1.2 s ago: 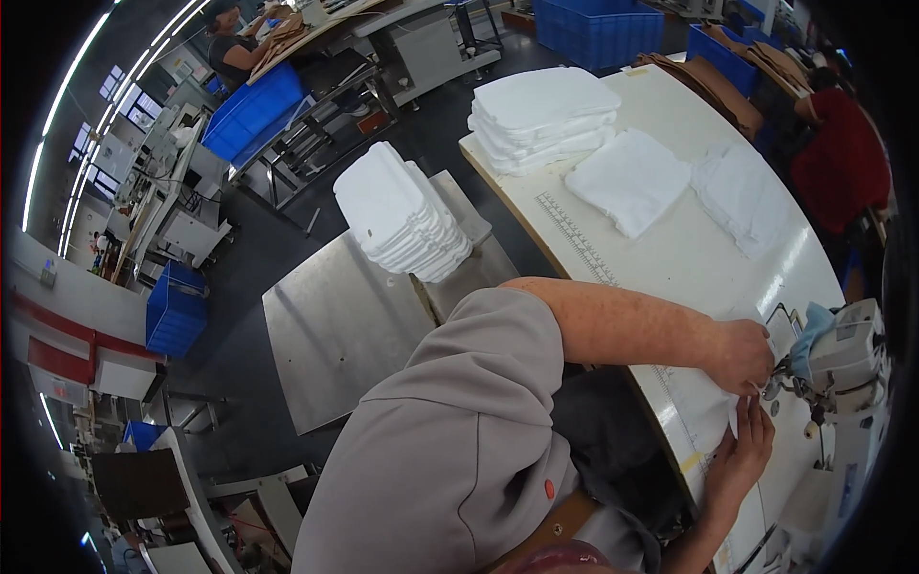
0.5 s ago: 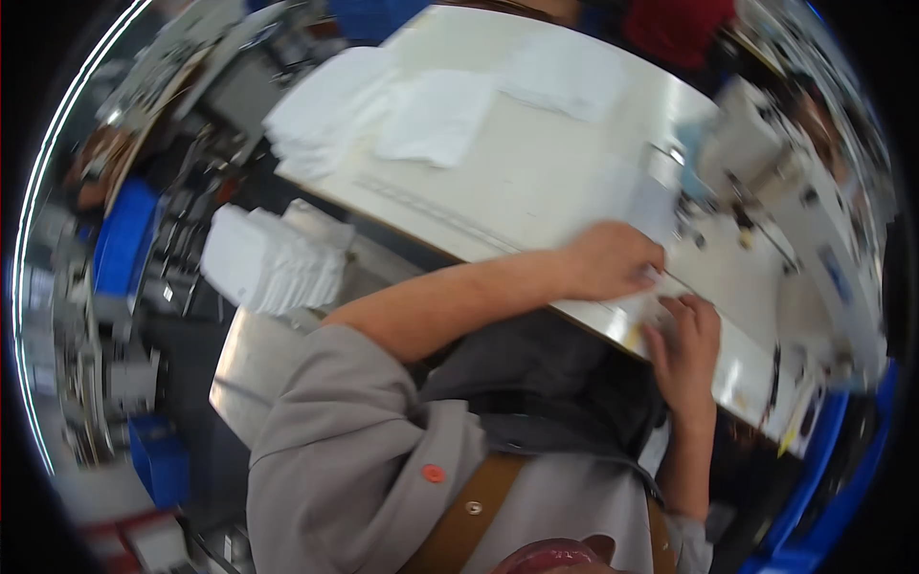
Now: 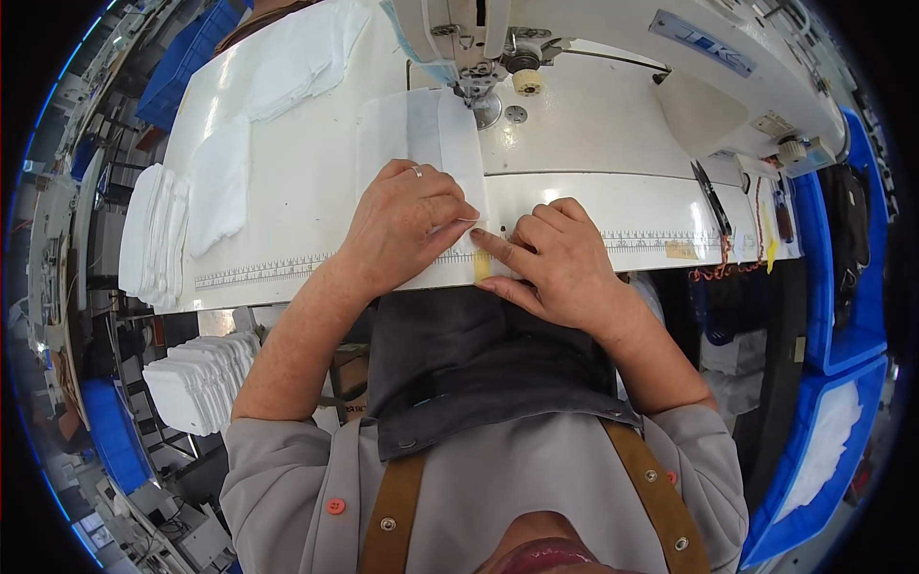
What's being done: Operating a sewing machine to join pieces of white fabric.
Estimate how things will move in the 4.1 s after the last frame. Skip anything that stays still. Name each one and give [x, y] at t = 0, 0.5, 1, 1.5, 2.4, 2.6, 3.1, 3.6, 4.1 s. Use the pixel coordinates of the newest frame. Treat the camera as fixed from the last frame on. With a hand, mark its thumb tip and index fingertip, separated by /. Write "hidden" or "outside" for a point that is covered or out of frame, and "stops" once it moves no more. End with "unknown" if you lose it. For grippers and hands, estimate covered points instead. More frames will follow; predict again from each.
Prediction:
thin white fabric piece: [422, 161] [423, 158] [422, 156] [419, 159] [412, 119] [410, 103] [423, 89] [432, 69] [297, 39]
left hand: [459, 227]/[467, 218] [457, 237]/[468, 225] [455, 241]/[469, 230] [457, 247]/[470, 233] [459, 165]/[471, 135] [458, 172]/[468, 144] [445, 122]/[452, 98] [416, 68]/[404, 55] [294, 22]/[261, 4]
right hand: [492, 287]/[484, 241] [493, 286]/[484, 248] [493, 286]/[484, 248] [498, 263]/[495, 224] [495, 200]/[486, 172] [494, 179]/[489, 155] [487, 158]/[481, 125] [494, 157]/[484, 123] [497, 166]/[486, 127]

